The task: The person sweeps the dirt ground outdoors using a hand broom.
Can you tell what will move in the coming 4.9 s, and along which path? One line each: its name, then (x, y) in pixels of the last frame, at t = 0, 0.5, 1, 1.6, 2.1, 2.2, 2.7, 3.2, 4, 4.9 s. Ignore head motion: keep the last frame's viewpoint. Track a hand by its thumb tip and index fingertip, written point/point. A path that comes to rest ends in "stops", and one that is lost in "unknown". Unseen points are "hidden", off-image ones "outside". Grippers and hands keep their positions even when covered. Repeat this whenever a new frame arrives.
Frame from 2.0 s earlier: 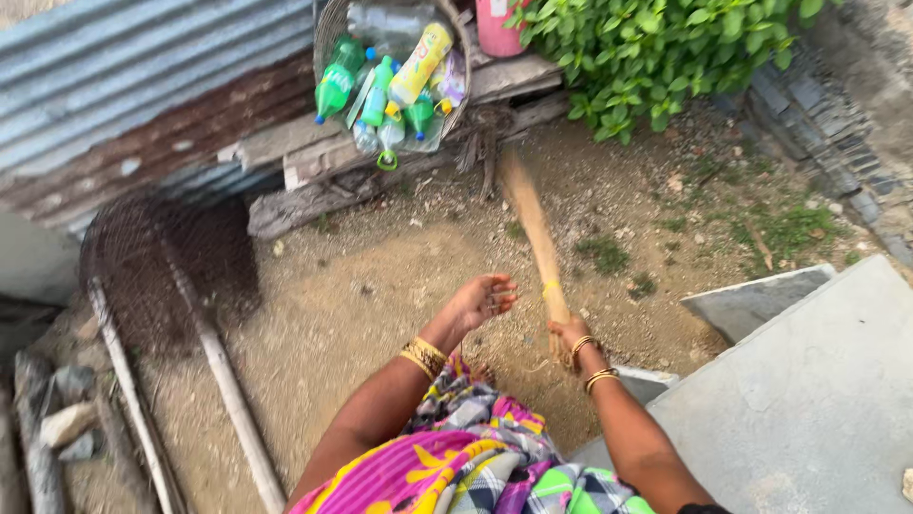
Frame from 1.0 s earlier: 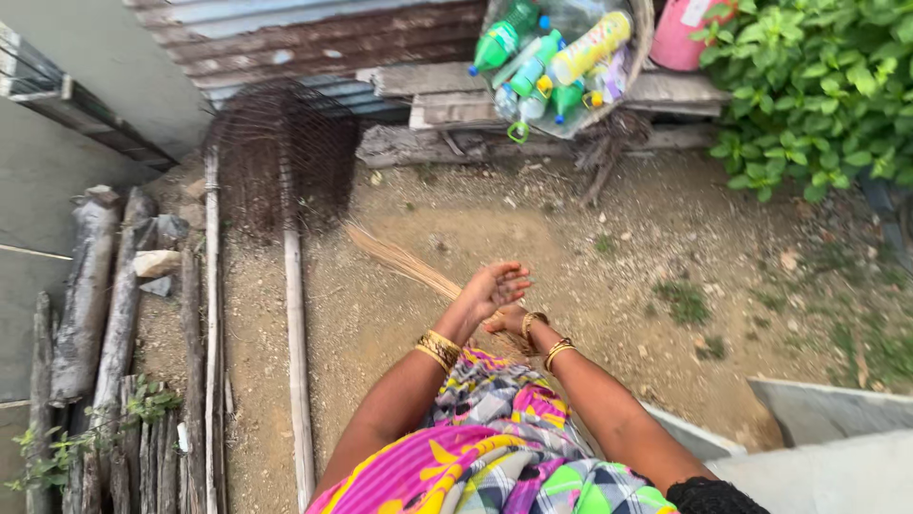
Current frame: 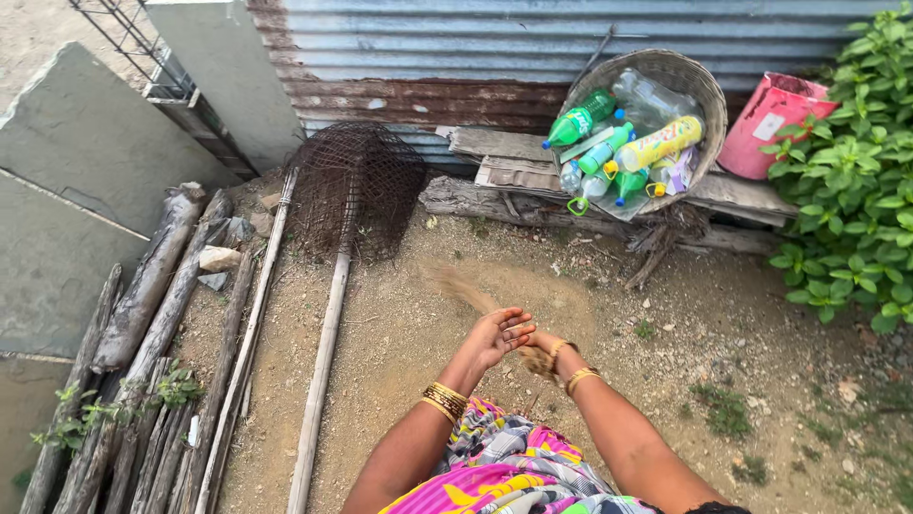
straw hand broom with yellow band: (482, 303) (543, 282) (532, 292) (461, 290) (559, 285) (545, 278) (441, 258) (513, 273) (519, 284) (474, 289)
left hand: (508, 311)/(518, 311) (523, 299)/(535, 299) (510, 298)/(520, 298) (502, 291)/(512, 290) (478, 283)/(488, 281) (472, 277)/(484, 275) (455, 267)/(464, 264) (453, 268)/(463, 264) (447, 274)/(459, 271) (407, 267)/(418, 264)
right hand: (520, 331)/(517, 342) (524, 318)/(524, 326) (538, 317)/(538, 321) (498, 313)/(492, 316) (537, 287)/(532, 292) (516, 288)/(514, 293) (482, 292)/(482, 300) (487, 295)/(485, 301) (498, 301)/(498, 309) (463, 303)/(463, 311)

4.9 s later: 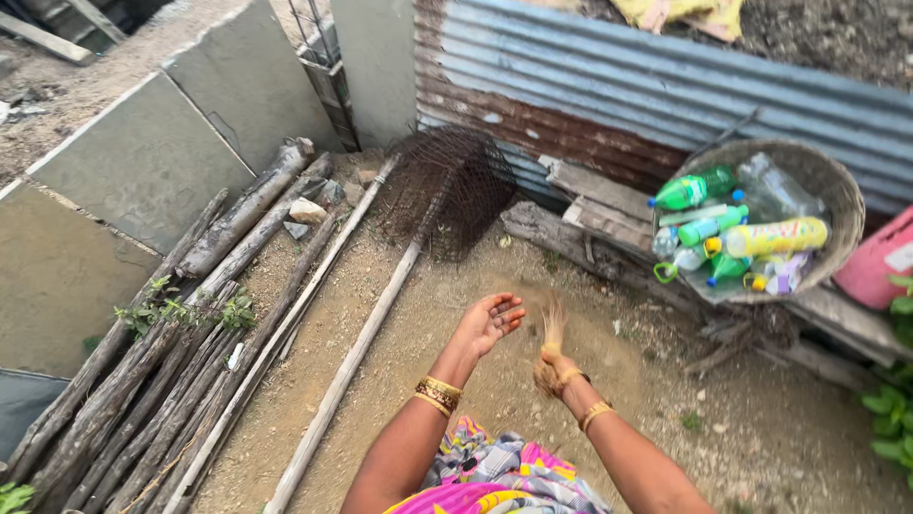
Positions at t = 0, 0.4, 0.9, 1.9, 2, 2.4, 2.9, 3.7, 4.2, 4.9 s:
straw hand broom with yellow band: (552, 337) (452, 312) (539, 350) (503, 316) (478, 299) (585, 349) (489, 333) (462, 297) (557, 328) (574, 341)
left hand: (498, 296)/(509, 297) (493, 302)/(504, 304) (466, 316)/(477, 316) (471, 318)/(482, 320) (472, 311)/(485, 313) (464, 317)/(475, 317) (483, 315)/(493, 317) stops
right hand: (537, 347)/(534, 354) (483, 362)/(485, 374) (515, 360)/(517, 371) (496, 359)/(498, 366) (499, 357)/(502, 366) (555, 355)/(553, 364) (507, 374)/(512, 385) (495, 348)/(498, 355) (527, 337)/(530, 344) (547, 343)/(545, 351)

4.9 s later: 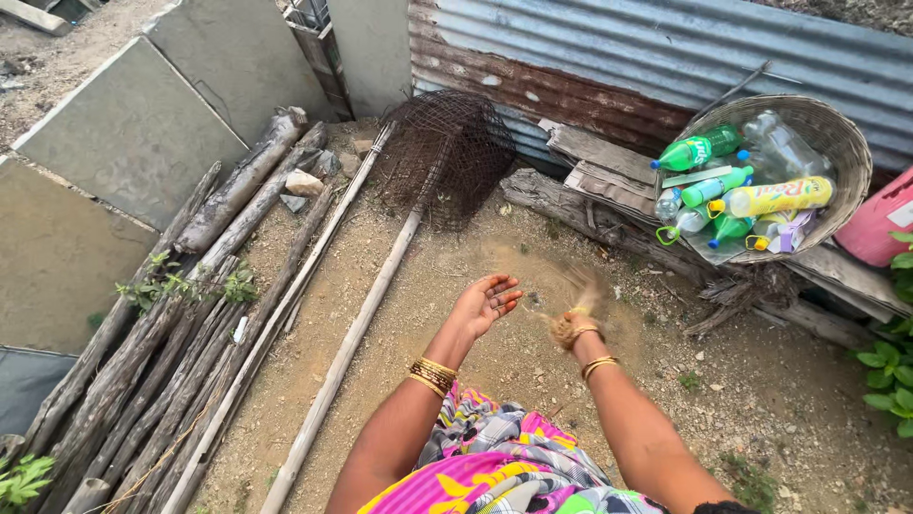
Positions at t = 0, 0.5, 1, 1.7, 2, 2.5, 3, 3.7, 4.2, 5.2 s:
straw hand broom with yellow band: (583, 304) (512, 285) (545, 293) (584, 321) (496, 260) (601, 315) (490, 289) (524, 306) (572, 313) (576, 314)
left hand: (494, 278)/(506, 278) (488, 271)/(501, 272) (499, 273)/(510, 273) (503, 279)/(513, 281) (513, 268)/(526, 270) (496, 275)/(507, 274) (508, 287)/(521, 288) (520, 285)/(532, 289) (501, 294)/(512, 293) (510, 289)/(521, 291)
right hand: (557, 308)/(555, 317) (531, 318)/(535, 326) (528, 305)/(528, 311) (556, 312)/(556, 317) (516, 312)/(520, 317) (576, 312)/(574, 321) (523, 329)/(522, 340) (535, 315)/(530, 324) (567, 321)/(563, 329) (567, 319)/(563, 328)

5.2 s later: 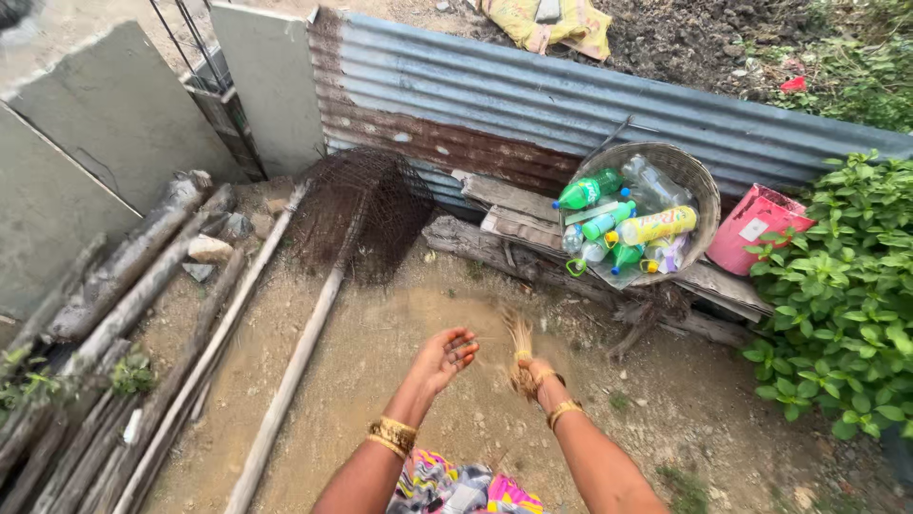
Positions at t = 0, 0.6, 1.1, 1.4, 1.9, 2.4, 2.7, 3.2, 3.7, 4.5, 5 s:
straw hand broom with yellow band: (521, 346) (488, 354) (440, 329) (486, 353) (431, 352) (523, 344) (452, 341) (527, 339) (485, 351) (442, 332) (512, 335)
left hand: (454, 328)/(465, 329) (451, 327)/(461, 329) (447, 334)/(458, 335) (442, 343)/(454, 343) (450, 351)/(460, 351) (464, 338)/(473, 342) (468, 348)/(480, 350) (467, 323)/(478, 324) (467, 318)/(479, 318) (473, 312)/(485, 311) (471, 321)/(483, 321)
right hand: (513, 351)/(510, 361) (493, 364)/(490, 373) (471, 373)/(475, 375) (490, 358)/(493, 369) (471, 395)/(478, 396) (510, 357)/(507, 366) (486, 376)/(486, 383) (513, 350)/(514, 357) (500, 363)/(499, 370) (481, 360)/(482, 364) (492, 350)/(491, 354)

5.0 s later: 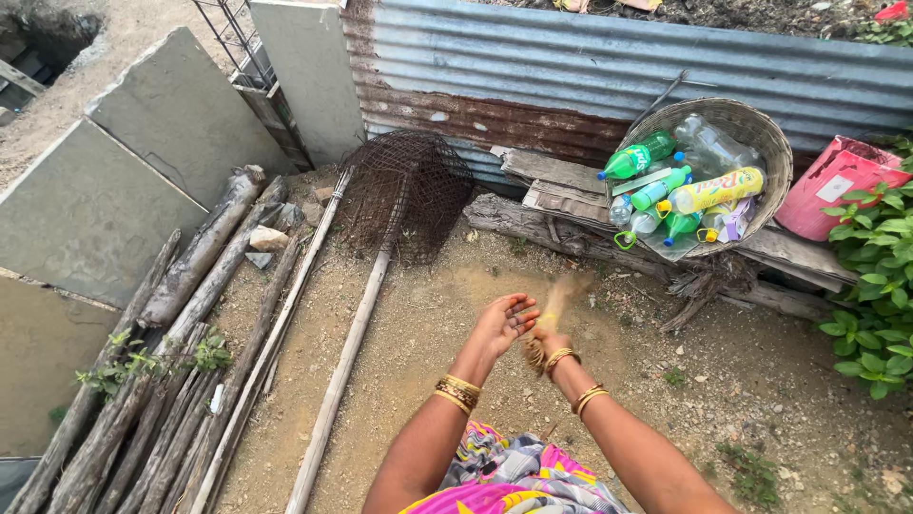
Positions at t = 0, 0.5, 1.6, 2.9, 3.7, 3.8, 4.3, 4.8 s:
straw hand broom with yellow band: (552, 311) (519, 326) (564, 323) (474, 323) (470, 309) (478, 331) (563, 348) (527, 355)
left hand: (512, 296)/(523, 296) (507, 291)/(519, 291) (497, 296)/(506, 291) (517, 303)/(529, 304) (490, 320)/(500, 321) (483, 322)/(494, 322) (487, 324)/(498, 325) (500, 320)/(511, 320)
right hand: (532, 325)/(530, 330) (535, 344)/(537, 353) (552, 326)/(550, 331) (507, 351)/(504, 350) (493, 355)/(494, 359) (507, 362)/(507, 366) (530, 356)/(526, 363) (536, 377)/(538, 381)

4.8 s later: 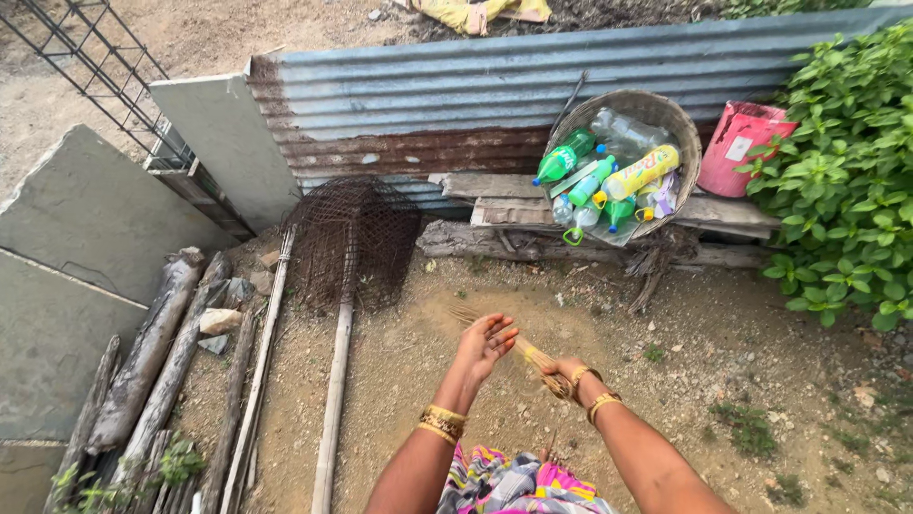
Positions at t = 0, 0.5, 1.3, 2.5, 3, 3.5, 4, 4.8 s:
straw hand broom with yellow band: (524, 348) (554, 336) (578, 320) (512, 326) (484, 356) (499, 324) (498, 344) (428, 366)
left hand: (490, 319)/(500, 316) (513, 322)/(523, 321) (546, 300)/(557, 299) (540, 339)/(547, 345) (511, 368)/(513, 373) (508, 359)/(511, 360) (511, 363)/(509, 368) (460, 362)/(462, 366)
right hand: (537, 367)/(539, 370) (530, 366)/(533, 373) (557, 346)/(558, 350) (564, 358)/(557, 362) (614, 335)/(599, 336) (598, 320)/(584, 322) (617, 324)/(603, 327) (564, 284)/(554, 290)

